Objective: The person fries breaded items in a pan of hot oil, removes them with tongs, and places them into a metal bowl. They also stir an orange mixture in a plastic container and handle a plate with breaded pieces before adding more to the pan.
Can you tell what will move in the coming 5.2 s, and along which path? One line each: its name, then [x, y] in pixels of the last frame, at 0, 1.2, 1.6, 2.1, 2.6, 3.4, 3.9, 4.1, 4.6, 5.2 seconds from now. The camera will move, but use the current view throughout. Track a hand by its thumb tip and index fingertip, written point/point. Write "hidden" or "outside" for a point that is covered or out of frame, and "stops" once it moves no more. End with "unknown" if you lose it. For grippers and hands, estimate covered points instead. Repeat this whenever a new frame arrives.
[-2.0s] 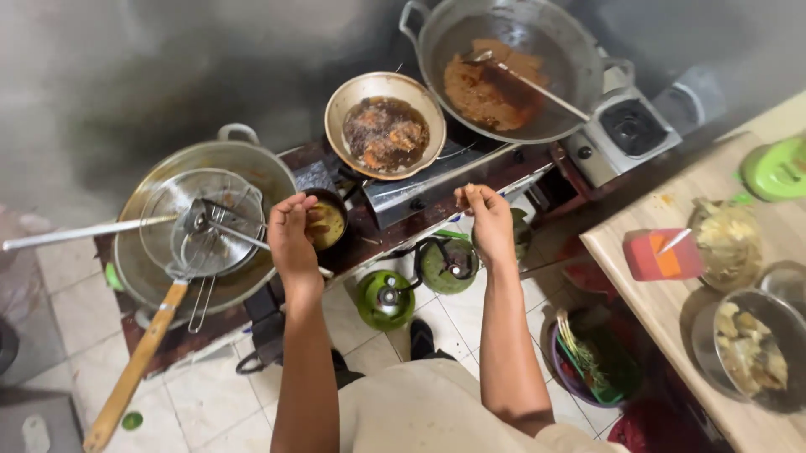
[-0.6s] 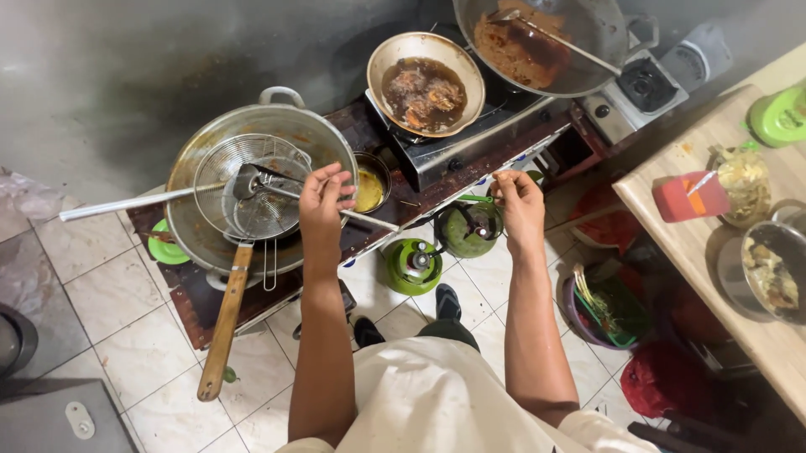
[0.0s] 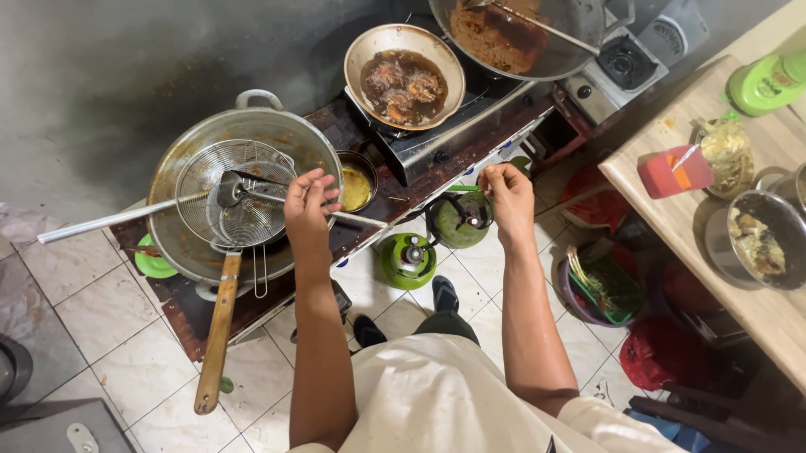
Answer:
long metal spatula: [282, 201] [282, 201] [282, 201] [282, 201] [282, 201] [282, 201] [282, 201] [282, 201] [275, 200] [268, 222]
metal tongs with red grips: [271, 182] [271, 182] [271, 182] [271, 182] [271, 182] [271, 182] [271, 182] [271, 182] [271, 182] [243, 177]
left hand: [316, 182]/[322, 173] [300, 183]/[304, 174] [275, 185]/[280, 176] [286, 184]/[290, 175] [291, 183]/[295, 175] [297, 180]/[302, 173] [299, 178]/[303, 172] [290, 181]/[294, 174] [229, 219]/[234, 214] [230, 218]/[236, 215]
right hand: [490, 166]/[483, 177] [507, 161]/[507, 162] [510, 161]/[508, 162] [513, 162]/[511, 163] [515, 160]/[515, 160] [517, 158]/[516, 159] [513, 157]/[513, 157] [482, 158]/[484, 159] [343, 215]/[353, 208] [290, 210]/[282, 175]

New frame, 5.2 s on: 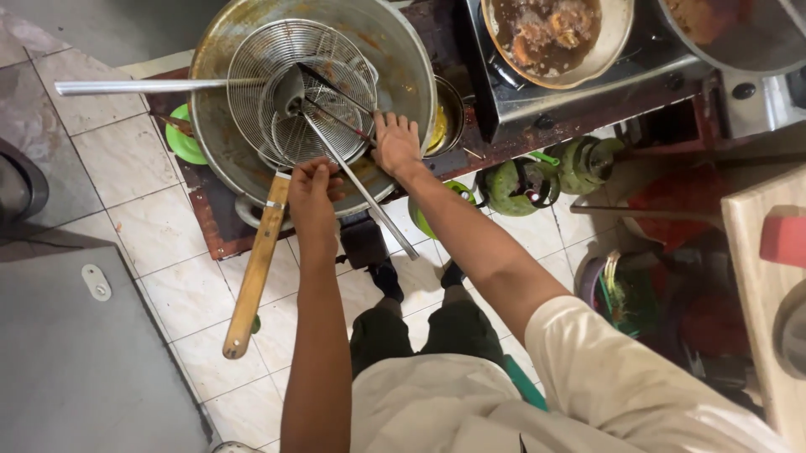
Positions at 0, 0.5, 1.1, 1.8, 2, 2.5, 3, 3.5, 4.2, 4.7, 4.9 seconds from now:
metal tongs with red grips: [340, 103] [358, 107] [628, 127] [628, 72] [619, 75] [638, 86] [644, 89] [641, 90] [642, 93] [610, 77] [520, 95]
fried chicken piece: [570, 20] [570, 20] [570, 20] [549, 28] [552, 26] [562, 38] [573, 36] [577, 37] [587, 31] [545, 12] [430, 37]
left hand: [320, 166]/[327, 162] [332, 157]/[337, 154] [428, 118]/[432, 110] [456, 145]/[460, 138] [468, 142]/[470, 135] [497, 122]/[500, 115] [487, 128]/[491, 121] [481, 130]/[485, 123] [465, 132]/[467, 125] [370, 141]/[374, 134] [327, 157]/[331, 149]
right hand: [374, 154]/[379, 109] [381, 159]/[399, 121] [586, 187]/[625, 157] [605, 117]/[625, 77] [606, 106]/[619, 83] [615, 121]/[613, 120] [625, 122]/[621, 125] [627, 122]/[620, 127] [631, 128]/[621, 132] [602, 114]/[592, 115] [524, 120]/[516, 120]

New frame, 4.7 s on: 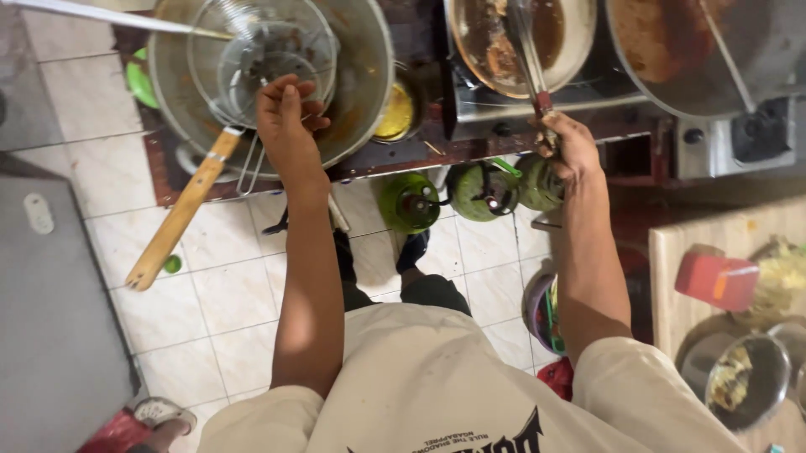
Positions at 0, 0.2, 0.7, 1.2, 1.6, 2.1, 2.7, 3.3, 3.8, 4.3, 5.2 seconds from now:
wire strainer with wooden handle: [227, 142] [227, 142] [227, 142] [242, 131] [253, 129] [264, 156] [264, 156] [264, 156] [264, 156] [264, 156] [199, 123]
long metal spatula: [330, 201] [330, 201] [330, 201] [330, 201] [330, 201] [330, 201] [330, 201] [330, 201] [330, 201] [330, 201] [270, 114]
metal tongs with red grips: [533, 69] [440, 63] [343, 91] [341, 91] [330, 104] [428, 99] [725, 245] [754, 341] [741, 319] [729, 315] [729, 315]
fried chicken piece: [508, 6] [387, 8] [297, 50] [313, 54] stops
left hand: [288, 88]/[294, 81] [245, 96]/[251, 90] [279, 135]/[275, 135] [246, 132]/[233, 124] [238, 158]/[214, 148] [328, 98]/[322, 90] [597, 180]/[589, 172] [731, 281]/[739, 272] [730, 277]/[741, 269] [730, 238]/[731, 230] [162, 213]/[102, 194]
right hand: [547, 117]/[539, 117] [469, 108]/[463, 108] [367, 119]/[368, 126] [372, 139]/[385, 116] [350, 155]/[365, 132] [431, 168]/[454, 135] [680, 270]/[707, 270] [700, 346]/[730, 367] [690, 318]/[718, 339] [752, 263]/[780, 254] [314, 189]/[324, 152]

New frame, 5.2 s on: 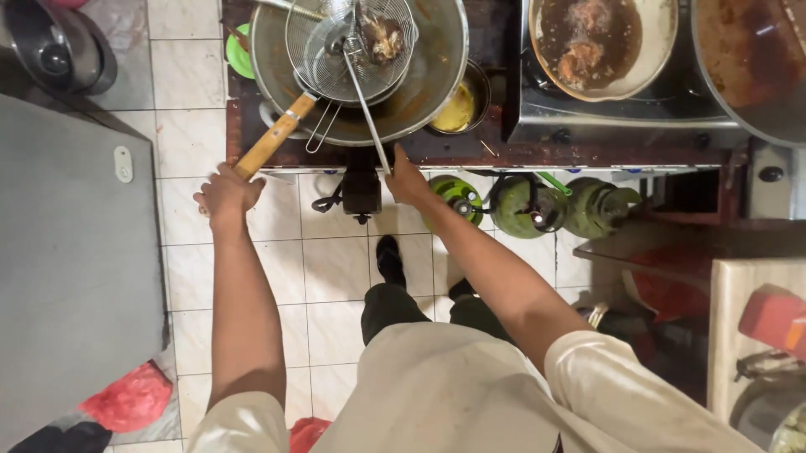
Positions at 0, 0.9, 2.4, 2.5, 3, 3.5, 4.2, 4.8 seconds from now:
wire strainer with wooden handle: [302, 106] [349, 59] [528, 6] [530, 7] [550, 8] [549, 9] [630, 45] [586, 29]
long metal spatula: [363, 103] [480, 52] [650, 74] [654, 75] [702, 77] [705, 92] [737, 78] [805, 105]
fried chicken piece: [383, 38] outside hidden hidden hidden hidden hidden hidden
fried chicken piece: [581, 62] [581, 62] [609, 53] [611, 54] [628, 46] [645, 46] hidden hidden
left hand: [261, 179]/[217, 156] [310, 176]/[303, 170] [489, 114]/[472, 110] [490, 114]/[473, 109] [510, 109]/[496, 104] [514, 106]/[499, 98] [581, 125]/[569, 117] [555, 101]/[541, 96]
right hand: [388, 176]/[400, 144] [490, 146]/[476, 149] [674, 125]/[661, 128] [676, 131]/[664, 131] [719, 129]/[703, 129] [729, 146]/[716, 160] [754, 114]/[747, 114] outside

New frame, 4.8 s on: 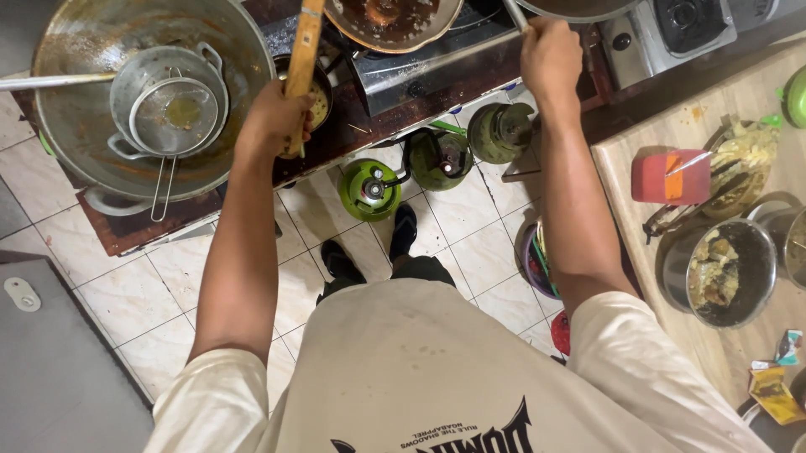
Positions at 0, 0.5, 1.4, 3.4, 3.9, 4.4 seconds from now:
wire strainer with wooden handle: [310, 15] [289, 17] [277, 25] [334, 24] [321, 29] [325, 34]
long metal spatula: [514, 13] [460, 36] [429, 58] hidden [509, 6] [525, 11]
left hand: [313, 93]/[304, 91] [296, 98]/[284, 97] [289, 95]/[277, 95] [347, 91]/[339, 93] [335, 98]/[323, 96] [334, 98]/[324, 96]
right hand: [530, 22]/[532, 18] [489, 65]/[489, 67] [473, 98]/[464, 107] outside [522, 10]/[526, 4] [541, 14]/[540, 27]

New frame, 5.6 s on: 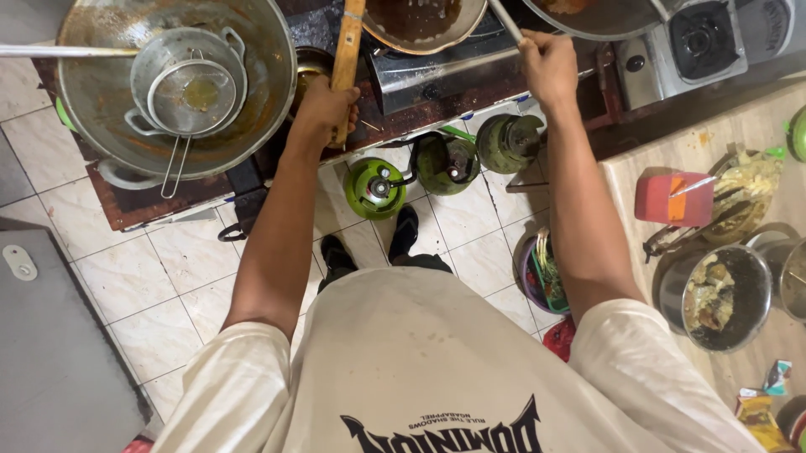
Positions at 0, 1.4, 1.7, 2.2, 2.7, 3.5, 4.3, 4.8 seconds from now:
wire strainer with wooden handle: [354, 13] [345, 10] [362, 7] [371, 8] [372, 10] [375, 15] [380, 6] [377, 4]
long metal spatula: [502, 18] [520, 33] [520, 33] [525, 34] [528, 36] [536, 36] [543, 32] [531, 35]
right hand: [523, 38]/[520, 29] [529, 79]/[538, 58] [534, 73]/[542, 49] [536, 77]/[543, 56] [538, 77]/[544, 56] [542, 70]/[548, 51] [546, 70]/[552, 50] [541, 78]/[549, 62]

